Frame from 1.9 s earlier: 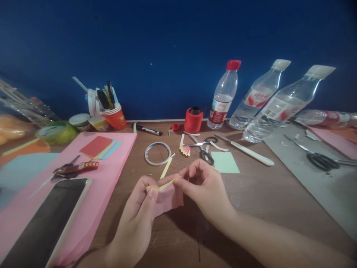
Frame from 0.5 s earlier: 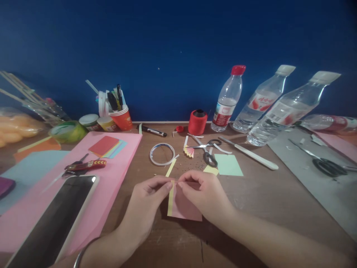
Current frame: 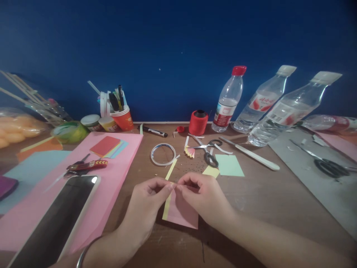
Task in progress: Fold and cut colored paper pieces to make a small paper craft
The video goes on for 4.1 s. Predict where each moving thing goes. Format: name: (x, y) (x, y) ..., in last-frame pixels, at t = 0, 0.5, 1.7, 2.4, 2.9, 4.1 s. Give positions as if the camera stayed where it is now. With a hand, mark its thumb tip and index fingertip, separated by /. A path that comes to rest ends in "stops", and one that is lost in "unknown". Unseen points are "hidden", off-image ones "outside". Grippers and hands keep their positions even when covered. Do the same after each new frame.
pink paper square with yellow edging: (182, 207) (178, 201) (180, 199) (182, 202) (187, 212) (194, 227)
yellow paper strip: (171, 170) (171, 170) (171, 170) (171, 170) (171, 170) (175, 183)
left hand: (173, 186)/(175, 190) (167, 180)/(170, 184) (175, 184)/(177, 186) (172, 184)/(169, 179) (174, 201)/(180, 196) (166, 183)/(169, 186)
right hand: (180, 188)/(179, 191) (181, 188)/(178, 186) (183, 182)/(180, 180) (182, 183)/(179, 182) (191, 171)/(185, 171) (185, 183)/(183, 186)

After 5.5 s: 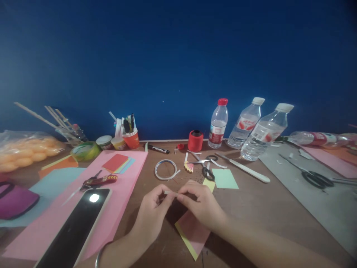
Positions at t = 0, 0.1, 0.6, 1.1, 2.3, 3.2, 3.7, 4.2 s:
yellow paper strip: (175, 194) (175, 192) (179, 195) (177, 192) (179, 199) (185, 210) (183, 211) (176, 201)
right hand: (179, 195)/(179, 202) (182, 193)/(181, 199) (186, 187)/(185, 186) (184, 192)/(184, 196) (181, 197)/(181, 201) (180, 197)/(180, 202) (181, 200)/(180, 204) (182, 203)/(178, 207)

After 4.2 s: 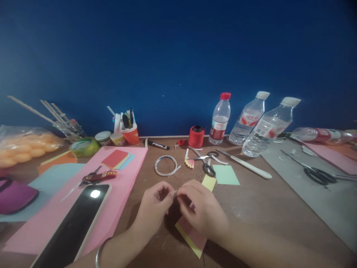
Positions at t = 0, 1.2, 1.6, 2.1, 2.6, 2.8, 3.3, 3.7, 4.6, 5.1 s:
pink paper square with yellow edging: (193, 233) (193, 233) (193, 233) (193, 233) (190, 256) (191, 255) (187, 251) (187, 245) (180, 205) (181, 205)
yellow paper strip: (177, 197) (171, 185) (168, 181) (182, 197) (192, 177) (190, 175) (191, 176) (190, 177) (177, 190) (177, 190)
white tape backing strip: hidden (184, 181) (201, 159) (199, 165) stops
left hand: (175, 193)/(173, 199) (165, 188)/(163, 190) (159, 183)/(156, 185) (170, 194)/(171, 198) (195, 240)/(198, 225) (197, 246)/(198, 237) (188, 226)/(195, 223) (184, 218)/(192, 217) (175, 194)/(179, 195) (177, 194)/(180, 193)
right hand: (183, 199)/(179, 203) (189, 179)/(190, 183) (206, 161)/(210, 162) (180, 196)/(179, 202) (190, 173)/(192, 176) (189, 173)/(191, 176) (190, 174)/(192, 177) (189, 175)/(191, 177) (179, 188)/(184, 195) (179, 188)/(185, 195)

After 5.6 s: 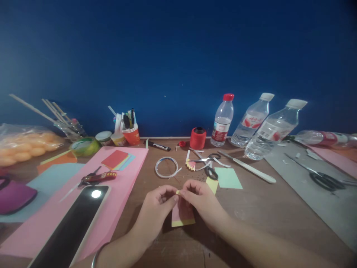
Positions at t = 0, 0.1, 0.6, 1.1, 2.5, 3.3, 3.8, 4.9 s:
left hand: (178, 197)/(181, 197) (178, 197)/(181, 197) (178, 196)/(180, 198) (178, 195)/(181, 197) (175, 194)/(181, 202) (178, 200)/(182, 201) (172, 194)/(172, 203) (177, 194)/(180, 198)

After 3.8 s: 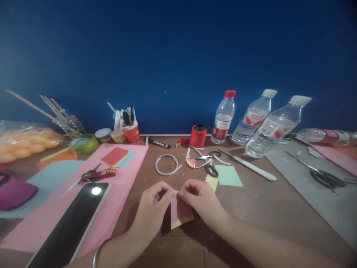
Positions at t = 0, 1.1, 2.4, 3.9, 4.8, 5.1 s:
pink paper square with yellow edging: (181, 210) (180, 203) (178, 206) (181, 207) (177, 199) (177, 199)
left hand: (172, 191)/(172, 200) (177, 191)/(179, 195) (171, 191)/(171, 198) (175, 194)/(174, 197) (173, 189)/(173, 192) (172, 189)/(171, 193)
right hand: (181, 194)/(182, 198) (184, 191)/(182, 195) (183, 190)/(185, 195) (184, 193)/(185, 196) (185, 188)/(183, 186) (185, 185)/(185, 189)

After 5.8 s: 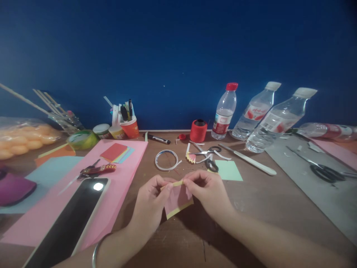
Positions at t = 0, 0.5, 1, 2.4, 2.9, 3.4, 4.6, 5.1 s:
yellow paper strip: (177, 183) (177, 184) (177, 184) (176, 186) (175, 185) (176, 185) (178, 182) (185, 186)
left hand: (171, 186)/(169, 191) (172, 187)/(170, 192) (172, 187)/(169, 193) (173, 186)/(170, 195) (172, 185)/(169, 194) (172, 186)/(169, 194) (173, 184)/(170, 194) (176, 186)/(173, 198)
right hand: (186, 180)/(187, 186) (187, 180)/(188, 187) (187, 180)/(188, 186) (183, 184)/(186, 185) (183, 184)/(182, 175) (183, 185)/(183, 180) (186, 179)/(189, 187) (182, 187)/(180, 189)

